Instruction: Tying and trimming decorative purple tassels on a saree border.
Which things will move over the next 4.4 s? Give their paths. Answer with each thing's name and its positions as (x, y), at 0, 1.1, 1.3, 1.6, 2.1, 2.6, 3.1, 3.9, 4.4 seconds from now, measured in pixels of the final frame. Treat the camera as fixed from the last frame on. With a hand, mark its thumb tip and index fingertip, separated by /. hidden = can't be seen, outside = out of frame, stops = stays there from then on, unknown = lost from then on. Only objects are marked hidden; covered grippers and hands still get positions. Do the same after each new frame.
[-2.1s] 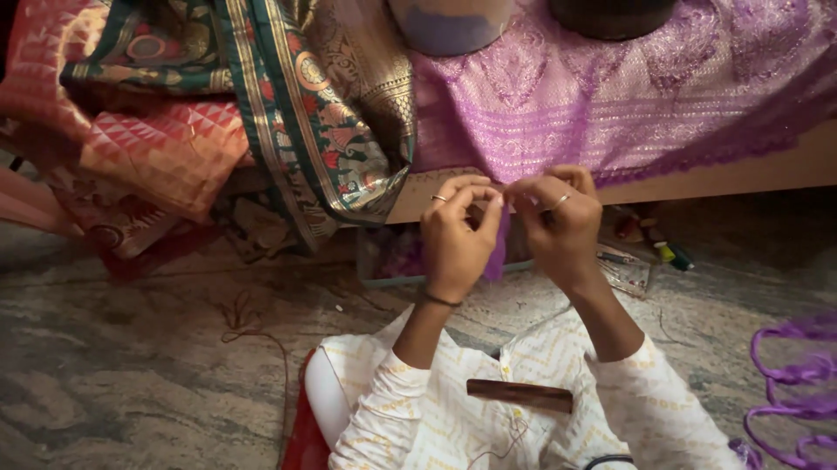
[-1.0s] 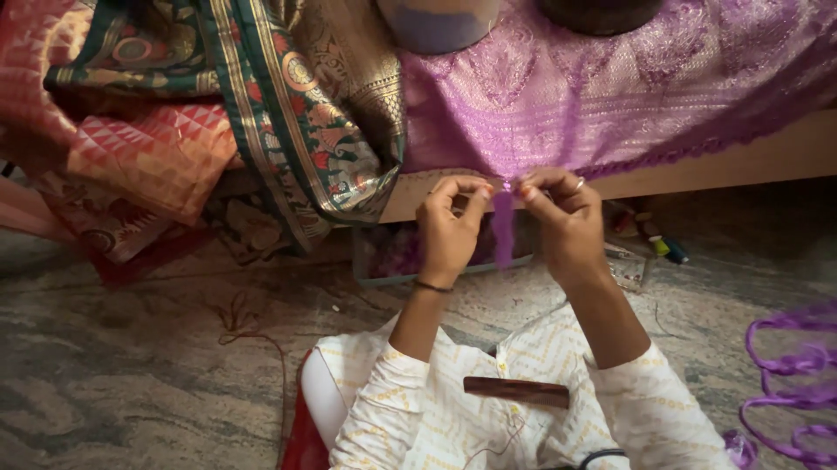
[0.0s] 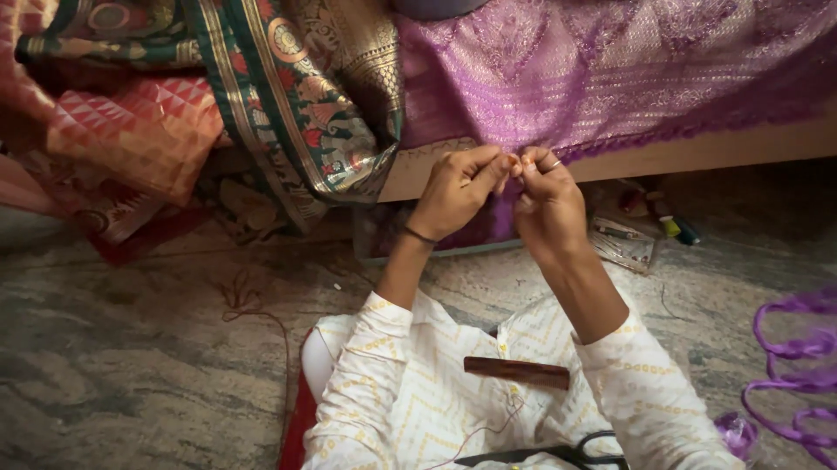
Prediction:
black-handled scissors: (560, 452) (560, 452) (570, 439) (583, 444) (636, 276) (616, 260) (601, 261) (628, 252) (630, 225)
purple thread bundle on a needle: (505, 211) (489, 202) (496, 207) (496, 214) (495, 216) (495, 220) (489, 218) (500, 204) (486, 220)
purple saree with tasselled border: (588, 68) (611, 70) (603, 81) (595, 93) (609, 99) (613, 97) (611, 93) (627, 87) (614, 88)
left hand: (508, 159)/(510, 172) (466, 185)/(467, 183) (470, 180)/(472, 178) (467, 179)/(468, 178) (464, 180)/(465, 182) (464, 181)/(464, 185) (463, 182)/(462, 185) (489, 170)/(496, 171) (478, 186)/(488, 189)
right hand: (526, 162)/(528, 159) (550, 427)/(554, 429) (583, 467)/(586, 463) outside/(597, 466) (595, 332)/(601, 343) (580, 303)/(588, 318) (569, 301)/(584, 318) (609, 294)/(622, 309) (614, 290)/(650, 279)

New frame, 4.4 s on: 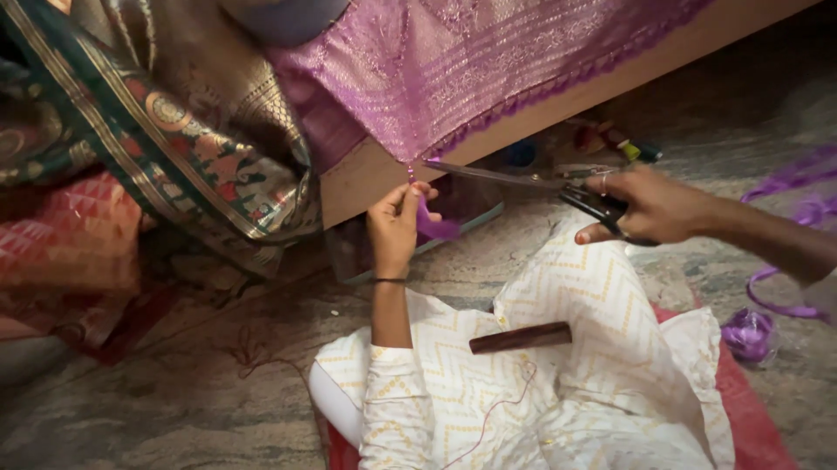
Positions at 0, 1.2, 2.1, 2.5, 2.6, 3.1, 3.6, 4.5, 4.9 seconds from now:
black-handled scissors: (556, 187) (510, 185) (604, 288) (595, 383) stops
purple thread bundle on a needle: (430, 221) (427, 239) (426, 229) (456, 234) (470, 241) (576, 272) (571, 264) stops
purple saree with tasselled border: (477, 63) (459, 88) (488, 79) (488, 79) (488, 79) (488, 79) (521, 59) (501, 62) (500, 79)
left hand: (415, 187)/(427, 186) (415, 192)/(429, 191) (407, 193)/(419, 191) (438, 202)/(451, 197) (441, 204)/(455, 200) (389, 227)/(384, 228) (435, 152)/(432, 138) (433, 150)/(438, 150) (437, 137)/(441, 143)
right hand: (579, 244)/(612, 220) (533, 237)/(567, 200) (622, 327)/(634, 304) (554, 308)/(533, 272) (516, 288)/(497, 252) (649, 274)/(642, 263) (620, 104)/(639, 83) (713, 24)/(702, 38) (699, 21)/(712, 14)

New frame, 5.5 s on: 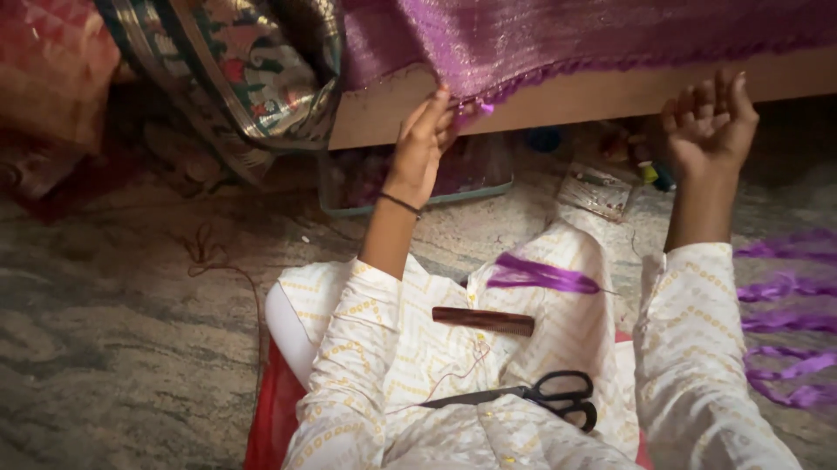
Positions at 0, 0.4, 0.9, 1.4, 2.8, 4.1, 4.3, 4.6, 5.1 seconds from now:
purple thread bundle on a needle: (543, 275) (543, 275) (543, 275) (543, 275) (543, 275) (543, 275) (552, 289) (547, 288) (537, 248)
purple saree with tasselled border: (562, 31) (590, 2) outside outside outside outside outside outside (593, 21)
left hand: (445, 95)/(463, 97) (469, 115)/(476, 113) (473, 119)/(470, 109) (484, 114)/(485, 105) (491, 103)/(498, 90) (509, 121)/(511, 113) (500, 120)/(502, 112) (494, 120)/(493, 114) (545, 251)/(554, 241)
right hand: (745, 77)/(723, 79) (737, 65)/(722, 72) (749, 67)/(734, 70) (805, 77)/(799, 65) outside (620, 325)/(617, 318) (614, 319)/(610, 322) (611, 306)/(610, 304) (554, 248)/(557, 241)

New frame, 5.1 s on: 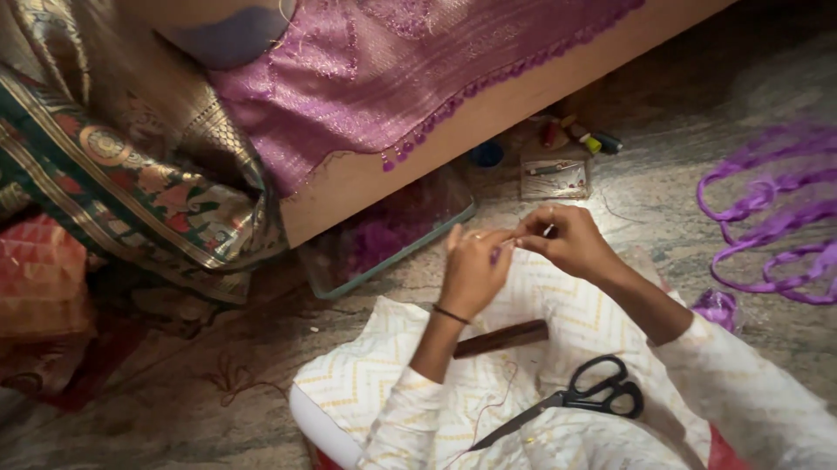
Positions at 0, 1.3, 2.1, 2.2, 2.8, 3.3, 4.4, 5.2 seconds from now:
brown comb: (500, 339) (623, 232) (574, 251) (583, 205) (562, 225) (572, 215) (581, 224) (582, 201)
purple thread bundle on a needle: (497, 253) (576, 242) (567, 253) stops
left hand: (512, 249)/(516, 236) (544, 271)/(550, 269) (535, 285)/(541, 282) (535, 285)/(542, 282) (532, 276)/(539, 272) (520, 280)/(528, 277) (513, 283)/(519, 280) (509, 289)/(515, 284)
right hand: (520, 242)/(520, 234) (616, 265)/(611, 262) (573, 260)/(580, 256) (584, 241)/(591, 240) (577, 245)/(585, 245) (584, 237)/(589, 237) (589, 234)/(583, 229) (594, 226)/(594, 205)

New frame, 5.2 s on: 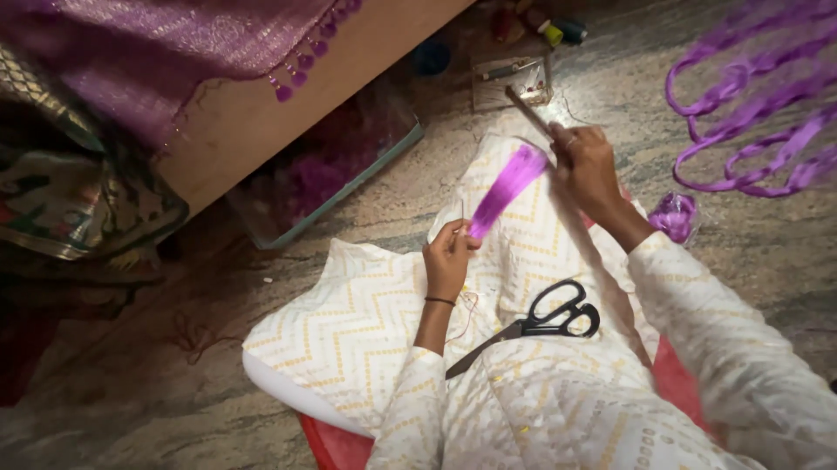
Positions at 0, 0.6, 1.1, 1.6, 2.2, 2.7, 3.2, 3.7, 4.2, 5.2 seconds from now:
brown comb: (539, 121) (557, 119) (556, 170) (560, 195) (536, 273) stops
purple thread bundle on a needle: (506, 191) (505, 195) (505, 205) (508, 201) (520, 190) (437, 182) (471, 199) (451, 202) (455, 213) (416, 203)
purple saree with tasselled border: (190, 37) (190, 37) (190, 37) (190, 37) (190, 37) (190, 37) outside outside outside outside
left hand: (464, 232)/(470, 225) (466, 237)/(469, 219) (469, 237)/(470, 221) (473, 236)/(474, 218) (476, 217)/(481, 208) (358, 136)/(361, 128) (299, 92)/(291, 80) (307, 95)/(314, 89) (303, 109)/(311, 103) (303, 103)/(305, 94)
right hand: (552, 150)/(552, 125) (563, 161)/(561, 153) (571, 197)/(565, 184) (579, 212)/(567, 193) (531, 241)/(527, 229) (459, 164)/(460, 164) (477, 170)/(476, 171) (462, 188)/(464, 192) (462, 194)/(464, 198) (428, 206)/(430, 208)

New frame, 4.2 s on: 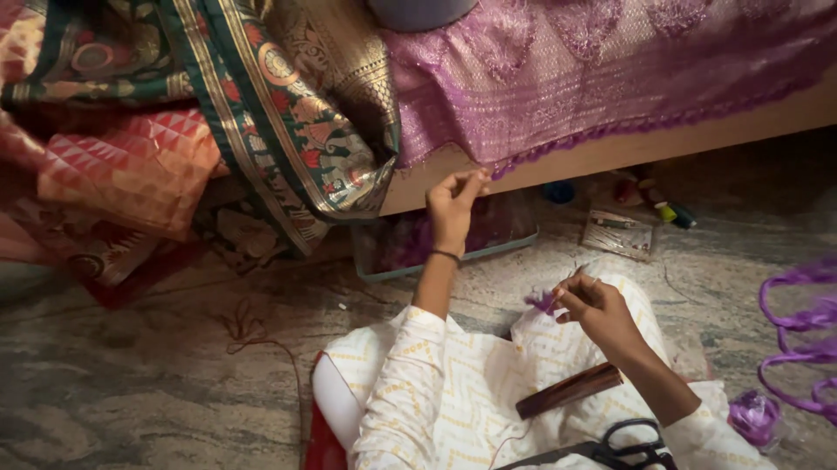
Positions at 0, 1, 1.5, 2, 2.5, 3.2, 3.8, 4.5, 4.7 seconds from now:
purple thread bundle on a needle: (544, 303) (517, 280) (522, 293) (503, 220) (490, 216) (498, 216) stops
purple saree with tasselled border: (588, 78) (609, 65) (612, 60) (595, 68) (567, 82) (574, 87) stops
left hand: (479, 175)/(485, 174) (487, 171)/(489, 166) (477, 182)/(479, 180) (476, 185)/(479, 183) (475, 187)/(477, 184) (478, 190)/(481, 185) stops
right hand: (559, 290)/(556, 295) (528, 286)/(525, 290) (528, 284)/(524, 287) (503, 204)/(501, 196) (500, 185)/(495, 175) stops

